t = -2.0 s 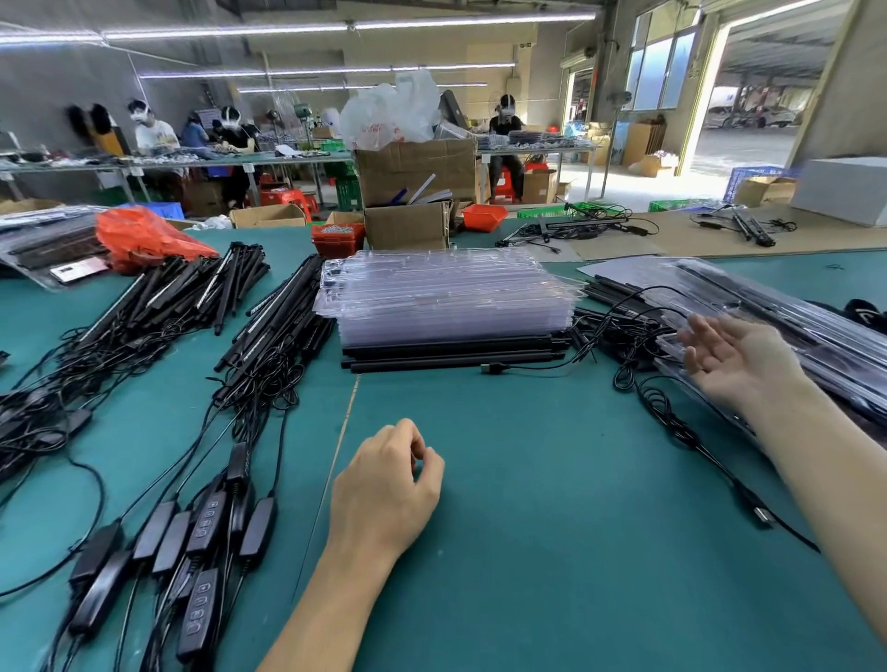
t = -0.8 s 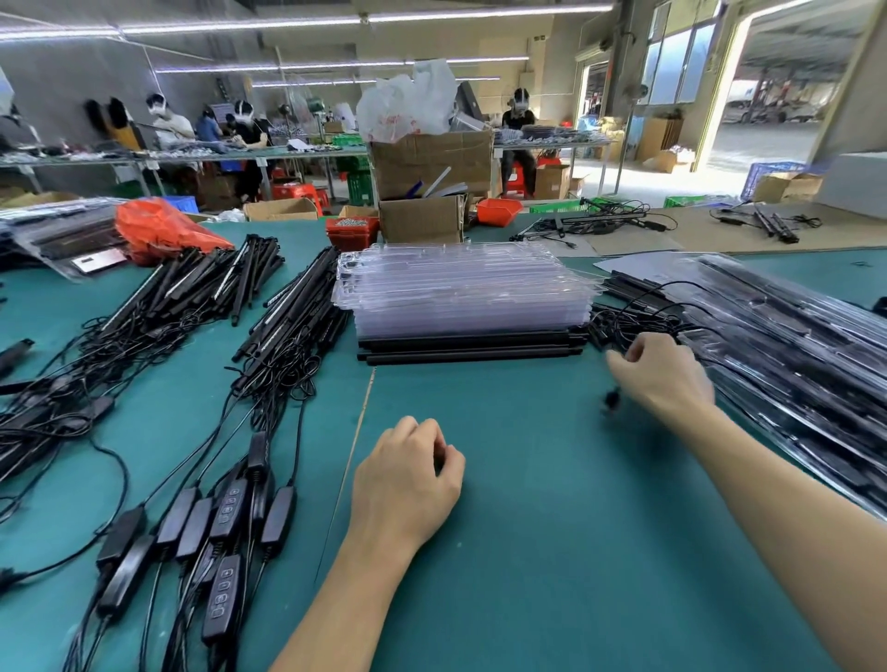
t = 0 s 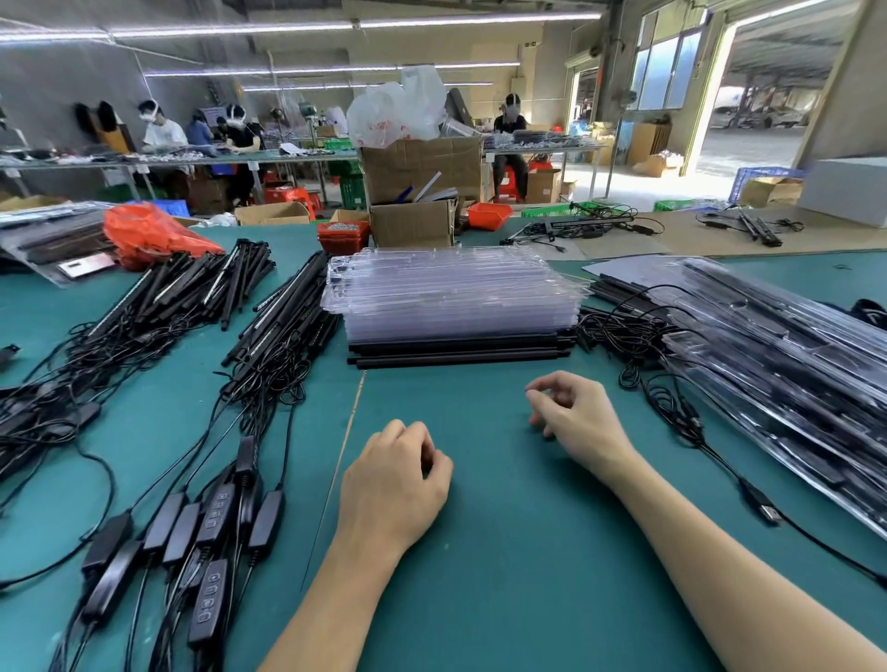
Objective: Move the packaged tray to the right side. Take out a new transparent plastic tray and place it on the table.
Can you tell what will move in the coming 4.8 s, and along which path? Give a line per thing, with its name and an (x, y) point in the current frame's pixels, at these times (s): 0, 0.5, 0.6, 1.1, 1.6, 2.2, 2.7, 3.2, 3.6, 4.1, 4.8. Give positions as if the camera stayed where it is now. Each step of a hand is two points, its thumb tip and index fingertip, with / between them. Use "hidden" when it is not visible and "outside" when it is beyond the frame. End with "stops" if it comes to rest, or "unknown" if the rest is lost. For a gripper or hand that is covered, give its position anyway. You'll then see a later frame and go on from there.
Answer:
clear plastic tray: (450, 272) (450, 272) (450, 272) (450, 272) (457, 273) (589, 135) (556, 349) (535, 484) (497, 471) (469, 472) (490, 465)
left hand: (437, 446)/(424, 463) (432, 412)/(418, 413) (413, 360)/(404, 363) (341, 309)/(353, 312) (361, 303)/(360, 297) (415, 333)/(417, 338) unknown
right hand: (532, 396)/(528, 399) (535, 393)/(538, 397) (537, 396)/(541, 395) (538, 393)/(541, 398) (538, 391)/(543, 399) (596, 356)/(568, 375) unknown

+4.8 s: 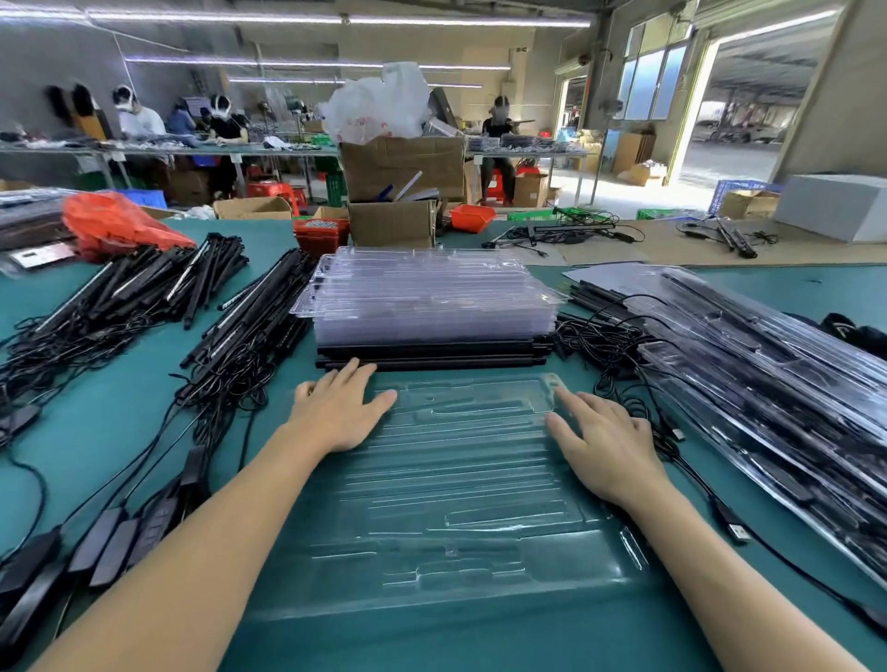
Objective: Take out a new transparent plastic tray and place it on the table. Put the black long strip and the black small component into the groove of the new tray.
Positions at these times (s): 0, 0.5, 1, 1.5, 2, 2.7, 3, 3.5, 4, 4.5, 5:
long black strip: (435, 364) (438, 376) (429, 358) (446, 420) (446, 439) (446, 469) (444, 465) (440, 478) stops
left hand: (393, 388)/(372, 362) (372, 382)/(358, 378) (366, 367)/(365, 356) (366, 443)/(365, 433) (365, 465)/(363, 455) (338, 437)/(332, 441) (349, 456)/(344, 451) (372, 487)/(353, 457) (383, 459)/(379, 409) stops
right hand: (551, 411)/(552, 389) (552, 411)/(555, 385) (550, 409)/(554, 387) (569, 407)/(586, 383) (598, 414)/(577, 412) (602, 405)/(591, 403) (600, 405)/(589, 401) (588, 410)/(578, 411) (572, 405)/(573, 407) (528, 376)/(548, 368) (530, 354)/(554, 345)

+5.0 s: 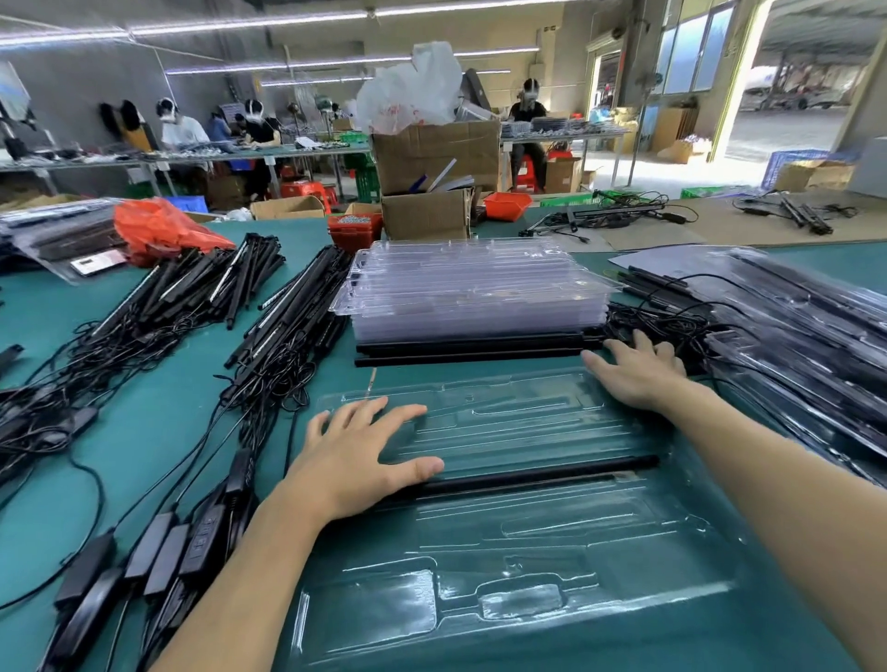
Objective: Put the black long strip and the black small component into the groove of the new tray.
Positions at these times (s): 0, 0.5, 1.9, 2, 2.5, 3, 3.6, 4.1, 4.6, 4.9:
small black pointed stake: hidden hidden (628, 355) (628, 350) (651, 378) (655, 376) (631, 403) (595, 512) stops
left hand: (439, 463)/(424, 406) (436, 461)/(426, 409) (441, 460)/(429, 408) (441, 461)/(428, 409) (439, 461)/(427, 410) (443, 467)/(427, 411) (447, 486)/(428, 407) stops
right hand: (584, 349)/(607, 338) (592, 346)/(614, 358) (640, 373)/(640, 350) (636, 362)/(639, 341) (643, 396)/(640, 371) (644, 381)/(637, 382) (613, 380)/(607, 389) (578, 522)/(572, 513) (572, 444)/(574, 453) (626, 344)/(627, 355)

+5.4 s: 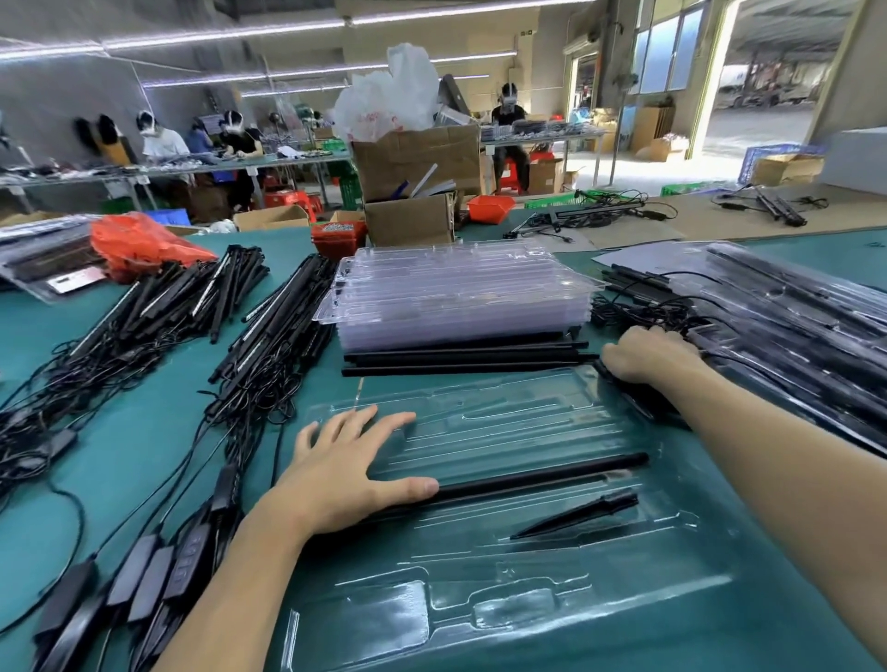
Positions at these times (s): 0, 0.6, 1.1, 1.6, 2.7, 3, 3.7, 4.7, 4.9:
clear plastic tray: (488, 493) (488, 493) (488, 493) (488, 493) (488, 493) (470, 498) (474, 481) (482, 479) (482, 479)
left hand: (433, 485)/(415, 412) (437, 484)/(418, 411) (435, 485)/(417, 412) (433, 485)/(415, 414) (368, 394)/(349, 395) (330, 420)/(311, 426) (334, 424)/(319, 414) (286, 407)/(247, 393) (288, 386)/(246, 379)
right hand: (612, 346)/(643, 334) (613, 354)/(635, 336) (611, 354)/(615, 341) (616, 368)/(630, 366) (595, 500)/(623, 473) (603, 527)/(626, 494) (626, 434)/(648, 466) (645, 438)/(661, 464) (638, 440)/(659, 468)

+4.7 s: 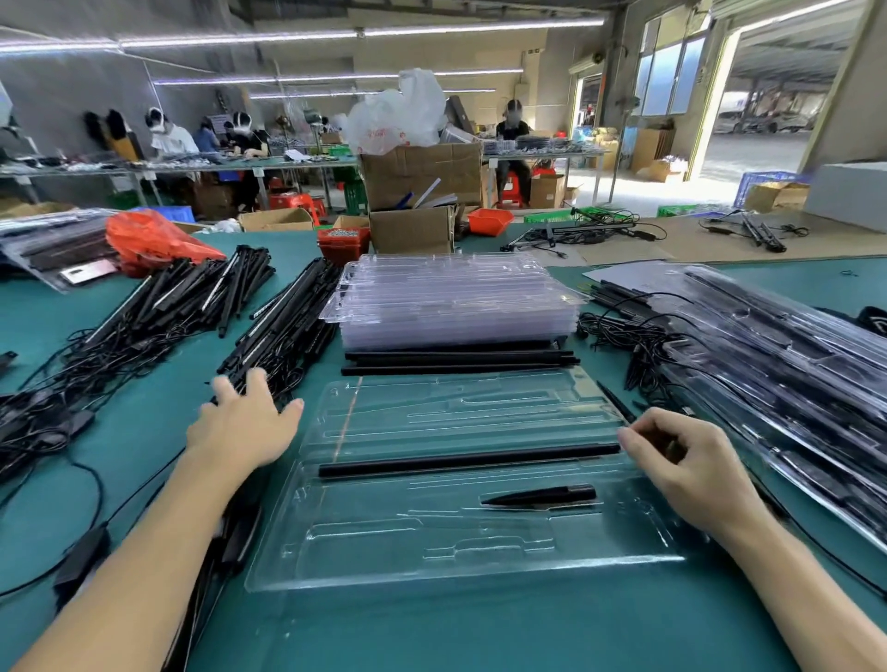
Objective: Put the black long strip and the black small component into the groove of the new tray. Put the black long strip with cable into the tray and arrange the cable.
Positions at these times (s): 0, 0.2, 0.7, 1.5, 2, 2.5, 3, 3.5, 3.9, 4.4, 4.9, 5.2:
black light bar with cable: hidden hidden (279, 324) (278, 334) (271, 334) (241, 346) (263, 326) (435, 343) (478, 359) (474, 342) (439, 169) (408, 205)
left hand: (291, 397)/(254, 382) (293, 378)/(254, 370) (271, 351)/(271, 353) (312, 366)/(303, 404) (253, 384)/(227, 315) (220, 300)/(234, 329) (193, 172)/(244, 190) (493, 264)/(534, 288) (540, 290)/(566, 302) (512, 344)/(515, 349) (458, 109)/(490, 124) (392, 95)/(417, 111)
right hand: (616, 437)/(629, 460) (610, 438)/(627, 463) (610, 437)/(631, 466) (609, 437)/(628, 463) (609, 436)/(630, 466) (608, 436)/(629, 465) (608, 436)/(628, 463) (618, 406)/(619, 405) (527, 358)/(516, 333) (573, 274)/(551, 288) (479, 446)/(452, 421) (537, 392)/(473, 383)

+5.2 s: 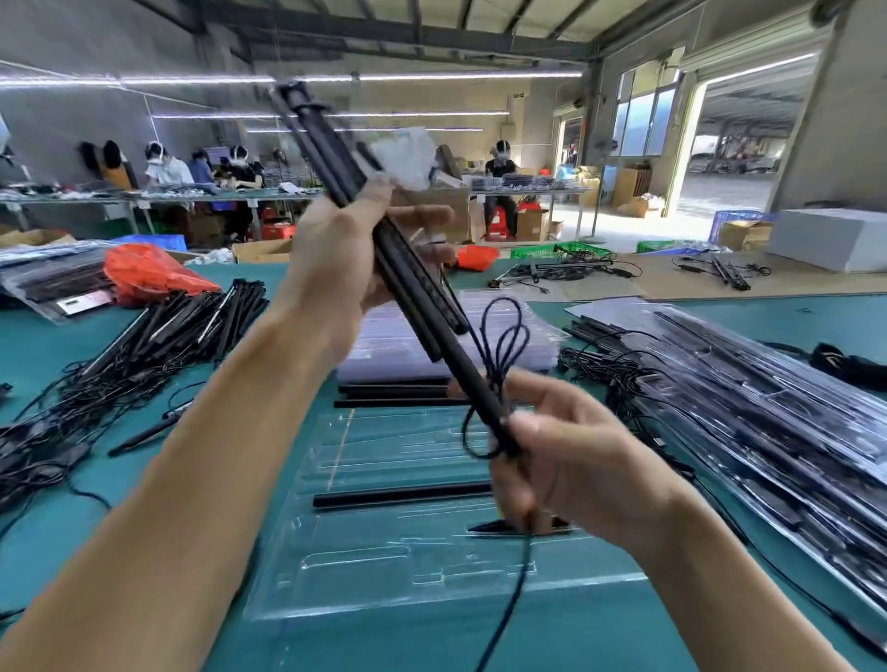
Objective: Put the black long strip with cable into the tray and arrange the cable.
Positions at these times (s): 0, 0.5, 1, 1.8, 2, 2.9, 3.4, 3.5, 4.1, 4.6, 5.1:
black light bar with cable: (395, 263) (374, 380) (455, 403) (449, 480) (447, 487) (459, 503) stops
left hand: (383, 176)/(403, 188) (348, 302)/(387, 329) (411, 373)/(405, 381) (346, 447)/(362, 455) (349, 467)/(343, 465) (373, 490)/(368, 495) (404, 527)/(402, 523) (405, 535)/(403, 531) (409, 504)/(392, 520) (410, 491)/(400, 450) (403, 485)/(391, 436)
right hand: (500, 428)/(450, 418) (659, 281)/(648, 286) (621, 313)/(599, 318) (566, 450)/(598, 475) (564, 449)/(597, 472) (554, 458)/(589, 479) (553, 461)/(591, 482) (554, 460)/(595, 484) (558, 464)/(595, 483) (553, 467)/(589, 487) (549, 467)/(586, 482)

